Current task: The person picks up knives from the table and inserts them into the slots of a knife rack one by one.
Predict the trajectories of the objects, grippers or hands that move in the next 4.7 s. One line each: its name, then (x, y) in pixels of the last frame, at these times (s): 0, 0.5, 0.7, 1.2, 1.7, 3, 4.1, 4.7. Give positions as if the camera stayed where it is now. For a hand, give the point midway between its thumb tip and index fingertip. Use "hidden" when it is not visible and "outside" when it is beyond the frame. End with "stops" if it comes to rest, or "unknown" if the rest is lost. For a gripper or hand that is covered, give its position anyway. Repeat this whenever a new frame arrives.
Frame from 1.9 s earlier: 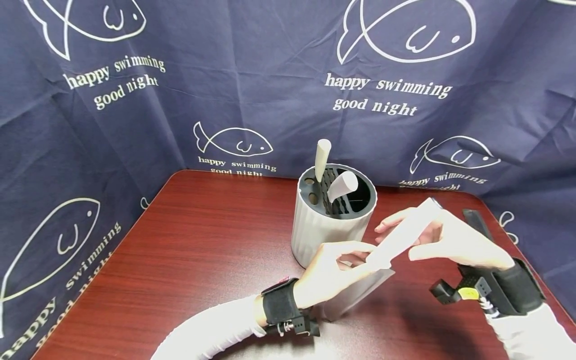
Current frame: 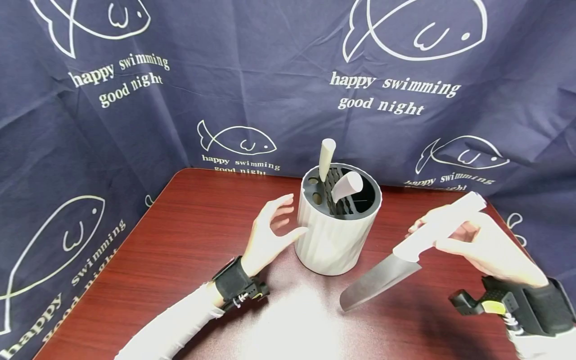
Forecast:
white-handled chef's knife: (406, 254) (410, 251) (414, 249) (430, 235) (454, 208) (455, 163) (441, 151) (434, 146)
right hand: (427, 237) (431, 234) (435, 231) (462, 214) (498, 191) (501, 145) (494, 117) (483, 110)

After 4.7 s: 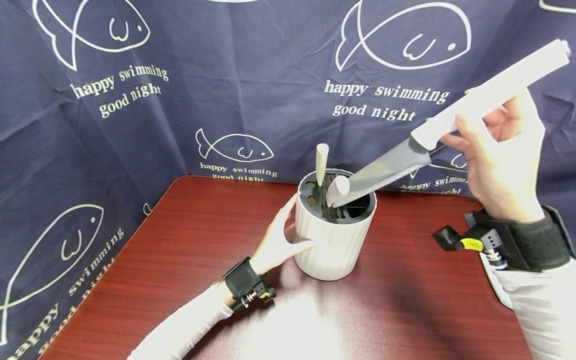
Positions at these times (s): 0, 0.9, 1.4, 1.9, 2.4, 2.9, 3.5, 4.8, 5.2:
white-handled chef's knife: (422, 140) (417, 141) (407, 147) (361, 172) (355, 178) (347, 184) (345, 183) stops
right hand: (465, 103) (455, 103) (434, 116) (364, 163) (354, 175) (347, 181) (347, 182) (441, 199) (469, 209)

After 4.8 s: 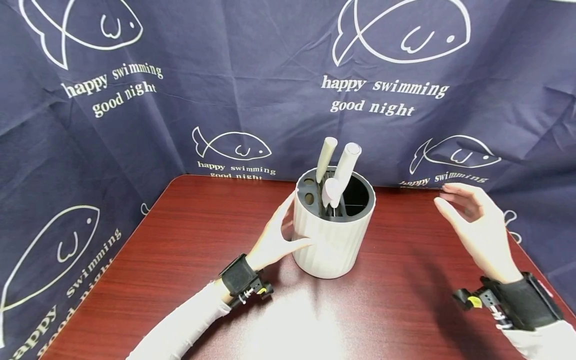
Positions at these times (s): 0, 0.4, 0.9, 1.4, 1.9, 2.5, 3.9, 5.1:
cleaver with a light blue handle: (484, 253) (484, 253) (484, 253) (484, 253) (484, 253) (479, 249) (477, 250) (461, 229)
right hand: (440, 195) (469, 205) (490, 218) (498, 237) (505, 255) (491, 264) (502, 274) (517, 247)

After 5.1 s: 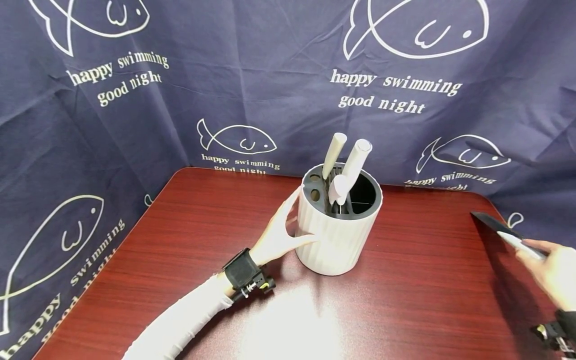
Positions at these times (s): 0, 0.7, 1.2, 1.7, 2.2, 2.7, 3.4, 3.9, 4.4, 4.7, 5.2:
cleaver with a light blue handle: (503, 234) (508, 224) (511, 218) (510, 215) (502, 214) (485, 219) (457, 228) (447, 233) (435, 240) (429, 244) (420, 249)
left hand: (306, 214) (307, 213) (306, 213) (307, 214) (306, 213) (307, 213) (306, 213) (300, 222) (316, 248) (340, 268) (382, 279)

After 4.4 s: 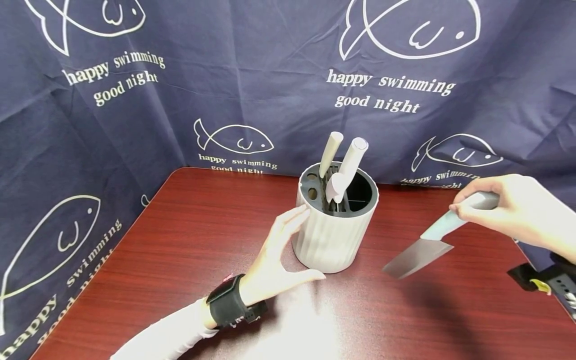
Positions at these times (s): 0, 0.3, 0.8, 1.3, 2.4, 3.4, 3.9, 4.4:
cleaver with a light blue handle: (429, 237) (424, 240) (416, 246) (405, 250) (399, 257) stops
left hand: (314, 246) (338, 265) (379, 275) (399, 259) (407, 249) (399, 253) (401, 256) (386, 261)
right hand: (458, 210) (452, 213) (442, 218) (430, 222) (418, 229) (412, 240) (413, 244) (422, 236)

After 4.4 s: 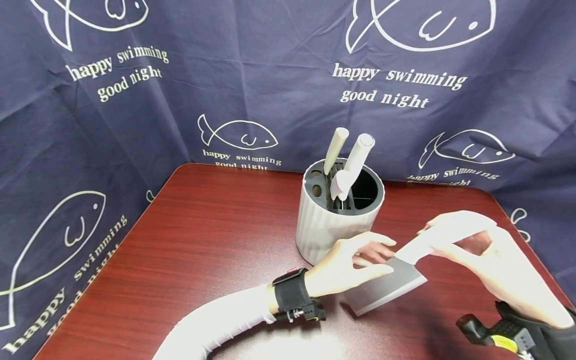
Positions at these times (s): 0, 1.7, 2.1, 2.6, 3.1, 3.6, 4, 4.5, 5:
cleaver with a light blue handle: (404, 259) hidden hidden hidden hidden (444, 152) (436, 143) (420, 136) (393, 150)
left hand: (392, 261) (304, 212) (306, 214) stops

